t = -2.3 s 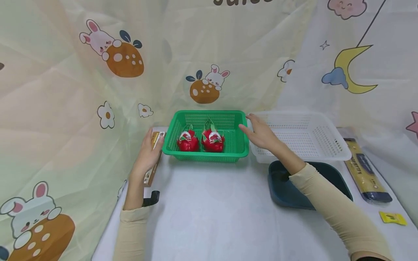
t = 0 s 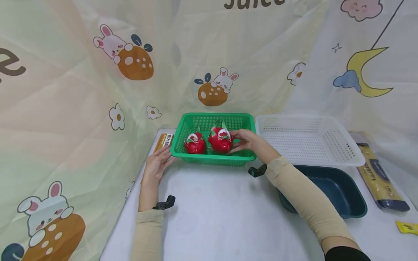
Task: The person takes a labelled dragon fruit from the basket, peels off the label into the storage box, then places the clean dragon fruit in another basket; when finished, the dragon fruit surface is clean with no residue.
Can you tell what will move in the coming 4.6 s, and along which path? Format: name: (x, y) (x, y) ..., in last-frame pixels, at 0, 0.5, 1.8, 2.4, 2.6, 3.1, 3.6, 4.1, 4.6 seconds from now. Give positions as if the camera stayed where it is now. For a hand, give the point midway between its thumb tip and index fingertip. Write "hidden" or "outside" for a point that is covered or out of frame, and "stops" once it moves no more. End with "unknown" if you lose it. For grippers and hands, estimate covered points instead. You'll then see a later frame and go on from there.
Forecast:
red dragon fruit: (221, 140) (221, 139) (231, 150) (237, 181) (240, 189) (240, 201) (239, 196) stops
round red and white fruit label: (223, 135) (224, 136) (237, 149) (244, 182) (247, 192) (245, 204) (243, 196) stops
right hand: (230, 133) (231, 130) (244, 141) (251, 170) (253, 179) (252, 191) (252, 187) (259, 179) (259, 175)

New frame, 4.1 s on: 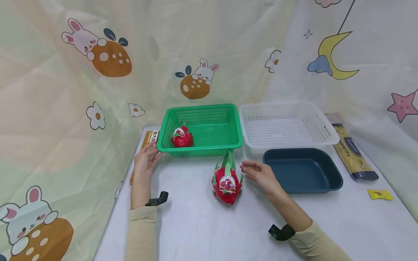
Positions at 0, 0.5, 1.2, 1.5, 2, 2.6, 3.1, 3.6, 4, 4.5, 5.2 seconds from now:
round red and white fruit label: (227, 184) (227, 184) (227, 184) (227, 184) (231, 188) (231, 187) (232, 188) stops
left hand: (155, 145) (154, 142) (207, 157) (215, 159) (216, 163) (215, 165) (216, 165) stops
right hand: (246, 166) (245, 162) (240, 170) (238, 171) (238, 174) (238, 177) (237, 179) (237, 182) (237, 182) (237, 182) (238, 185)

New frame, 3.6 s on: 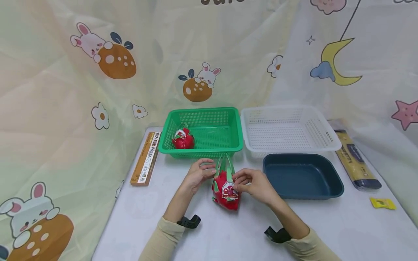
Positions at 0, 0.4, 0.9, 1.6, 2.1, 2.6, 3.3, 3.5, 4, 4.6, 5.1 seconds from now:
round red and white fruit label: (230, 191) (229, 191) (229, 191) (230, 193) (231, 192) (239, 180) (252, 174) (258, 173) (270, 167) (280, 171) (280, 176)
right hand: (235, 185) (236, 185) (235, 184) (236, 188) (236, 188) (244, 177) (258, 169) (263, 167) (276, 163) (284, 163) (284, 169)

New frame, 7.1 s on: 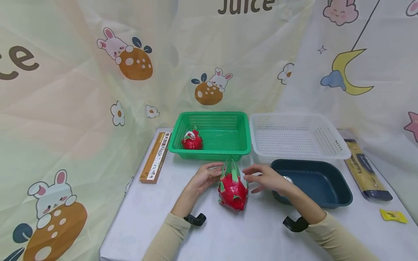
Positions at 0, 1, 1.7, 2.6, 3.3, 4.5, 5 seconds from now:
red dragon fruit: (233, 191) (231, 190) (229, 190) (242, 192) (263, 176) (279, 139) (276, 139)
left hand: (224, 169) (223, 168) (223, 167) (227, 162) (237, 158) (259, 153) (259, 151)
right hand: (245, 177) (239, 184) (241, 183) (256, 184) (277, 169) (291, 131) (286, 132)

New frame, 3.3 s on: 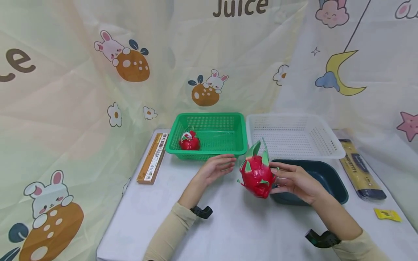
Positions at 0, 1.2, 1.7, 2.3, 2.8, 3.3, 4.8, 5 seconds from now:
red dragon fruit: (257, 175) (274, 139) (271, 139) (266, 143) stops
left hand: (233, 158) (255, 153) (255, 152) (254, 152) (254, 152) (252, 157) (180, 151) (173, 150)
right hand: (272, 168) (286, 131) (282, 132) (275, 138) (275, 138) (276, 127) (215, 130) (209, 133)

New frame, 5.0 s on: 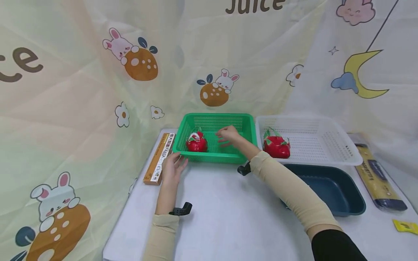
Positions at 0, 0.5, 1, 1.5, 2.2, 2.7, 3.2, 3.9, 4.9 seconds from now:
red dragon fruit: (197, 142) (197, 142) (198, 142) (201, 142) (204, 137) (211, 137) (219, 144) (229, 161) (244, 194)
right hand: (217, 134) (209, 136) (207, 136) (210, 137) (212, 130) (220, 129) (229, 137) (243, 153) (259, 184)

